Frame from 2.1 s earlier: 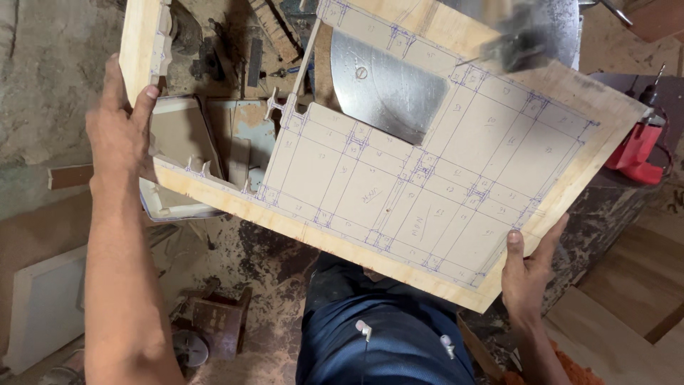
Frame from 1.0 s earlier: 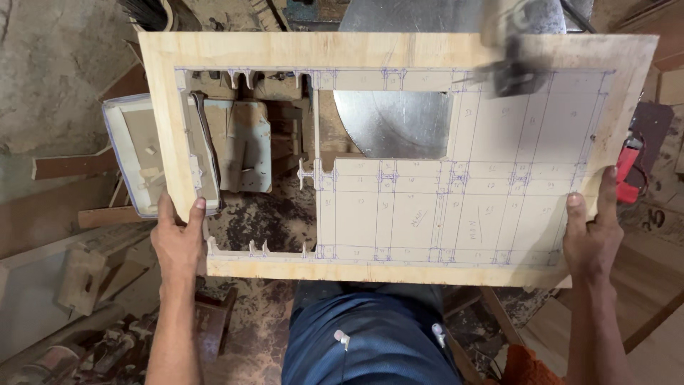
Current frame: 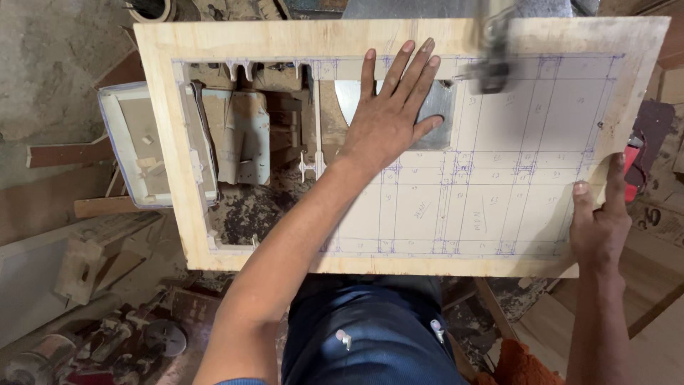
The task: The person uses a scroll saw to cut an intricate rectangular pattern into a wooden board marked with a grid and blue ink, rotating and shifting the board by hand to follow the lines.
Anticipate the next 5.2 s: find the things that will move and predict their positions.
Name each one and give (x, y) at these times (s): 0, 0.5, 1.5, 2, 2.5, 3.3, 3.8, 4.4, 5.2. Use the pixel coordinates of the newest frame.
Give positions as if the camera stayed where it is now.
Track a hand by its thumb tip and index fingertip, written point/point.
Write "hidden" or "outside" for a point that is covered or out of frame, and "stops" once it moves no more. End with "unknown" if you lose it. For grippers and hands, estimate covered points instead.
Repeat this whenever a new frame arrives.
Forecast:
wooden board with blue grid pattern: (395, 167) (395, 162) (409, 93) (331, 89) (325, 79) (361, 44) hidden hidden hidden
left hand: (443, 122)/(436, 57) (419, 114)/(432, 76) (287, 226)/(294, 227) (187, 180)/(193, 171) (293, 189)/(295, 181) (270, 193)/(264, 181) (275, 250)/(269, 242) (235, 273)/(236, 273) (183, 242)/(180, 245)
right hand: (581, 187)/(620, 159) (580, 186)/(622, 159) (427, 258)/(415, 251) (387, 187)/(402, 145) (391, 176)/(412, 136) (538, 82)/(555, 63) unknown

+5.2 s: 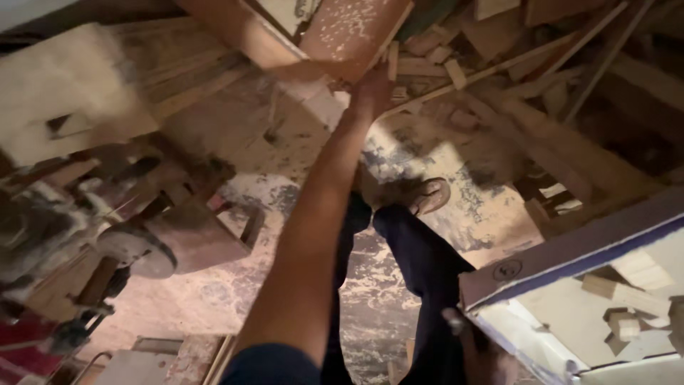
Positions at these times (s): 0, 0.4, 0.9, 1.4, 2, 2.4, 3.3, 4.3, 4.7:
left hand: (396, 86)/(389, 78) (437, 105)/(439, 88) (556, 183)/(545, 158) outside outside outside outside outside outside
right hand: (458, 317)/(473, 305) (440, 299)/(452, 289) (462, 334)/(472, 327) outside outside outside outside outside outside

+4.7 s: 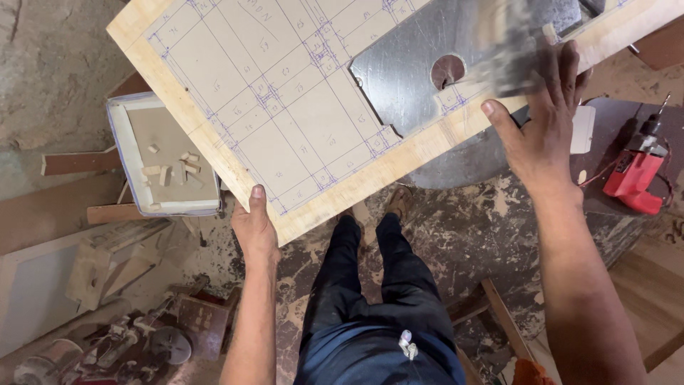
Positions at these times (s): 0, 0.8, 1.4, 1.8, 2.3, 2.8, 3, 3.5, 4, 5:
wooden board with blue grid pattern: (331, 62) (333, 60) (334, 62) (336, 57) (355, 61) (376, 55) (378, 57) (377, 55) (370, 56) (338, 57)
left hand: (256, 187)/(260, 179) (256, 187)/(262, 181) (257, 189)/(259, 180) (251, 177)/(252, 173) (225, 102)/(225, 99) (230, 43)/(230, 46) (231, 45)/(233, 47) (231, 44)/(231, 45) (227, 70)/(231, 65) (245, 169)/(243, 158)
right hand: (486, 104)/(514, 66) (489, 104)/(517, 70) (493, 102)/(515, 62) (491, 107)/(523, 67) (488, 129)/(522, 105) (487, 135)/(533, 107) (489, 135)/(530, 112) (489, 131)/(536, 106) (495, 124)/(536, 101) (511, 109)/(526, 86)

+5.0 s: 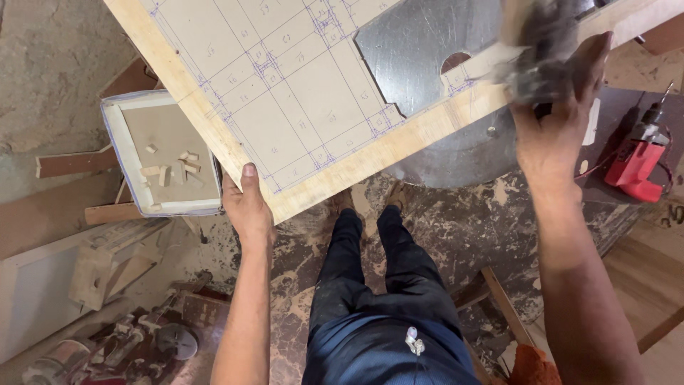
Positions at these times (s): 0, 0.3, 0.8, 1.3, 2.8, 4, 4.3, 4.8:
wooden board with blue grid pattern: (340, 48) (339, 49) (338, 72) (353, 91) (350, 104) (406, 175) (398, 167) (410, 172)
left hand: (249, 166)/(246, 155) (255, 173)/(256, 167) (173, 99)/(107, 80) (237, 171)/(232, 170) (262, 211)/(262, 207) (422, 300)/(427, 302) (435, 235)/(447, 216) (462, 130)/(487, 81)
right hand: (518, 95)/(533, 71) (493, 100)/(534, 63) (461, 125)/(512, 76) (482, 121)/(504, 90) (488, 102)/(499, 84) (495, 320)/(515, 305) (509, 320)/(485, 316) (508, 323)/(480, 318)

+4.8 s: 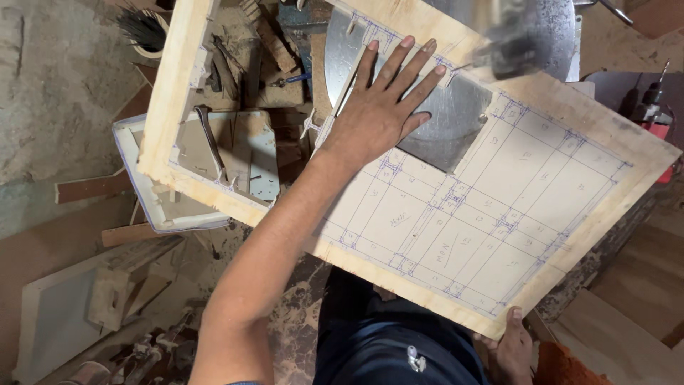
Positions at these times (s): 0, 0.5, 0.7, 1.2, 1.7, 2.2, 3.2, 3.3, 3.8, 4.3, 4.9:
wooden board with blue grid pattern: (393, 168) (394, 166) (400, 167) (415, 168) (438, 158) (436, 162) (431, 162) (428, 162) (408, 158) (397, 153) (392, 147)
left hand: (430, 119)/(444, 66) (427, 119)/(438, 63) (429, 122)/(436, 63) (432, 124)/(424, 61) (440, 121)/(419, 58) (437, 122)/(417, 59) (434, 123)/(423, 59) (432, 123)/(424, 59) (423, 124)/(441, 52) (419, 123)/(447, 56) (416, 104)/(425, 68)
right hand: (519, 308)/(492, 305) (528, 303)/(501, 303) (549, 296)/(528, 301) (597, 256)/(624, 241) (659, 202)/outside (655, 204)/(683, 181) (636, 218)/(660, 195) (631, 225)/(642, 205) (562, 281)/(546, 286) (522, 302)/(506, 298) (520, 294)/(505, 298)

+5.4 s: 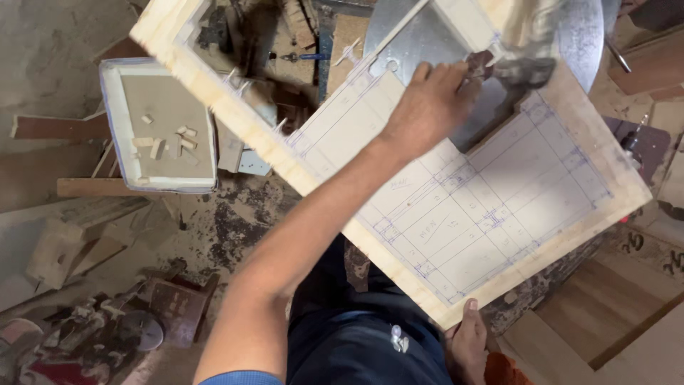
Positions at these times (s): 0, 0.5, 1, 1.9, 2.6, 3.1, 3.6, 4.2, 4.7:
wooden board with blue grid pattern: (411, 134) (443, 98) (439, 105) (392, 47) (352, 49) (354, 44) stops
left hand: (469, 91)/(469, 82) (200, 151)/(189, 142) (350, 232)/(350, 223) (228, 149)/(226, 148) (202, 5)/(198, 18) outside/(199, 13) stops
right hand: (474, 304)/(453, 303) (436, 283)/(427, 293) (406, 318)/(398, 304) (477, 155)/(490, 136) (489, 131)/(515, 101) (490, 128)/(518, 99) stops

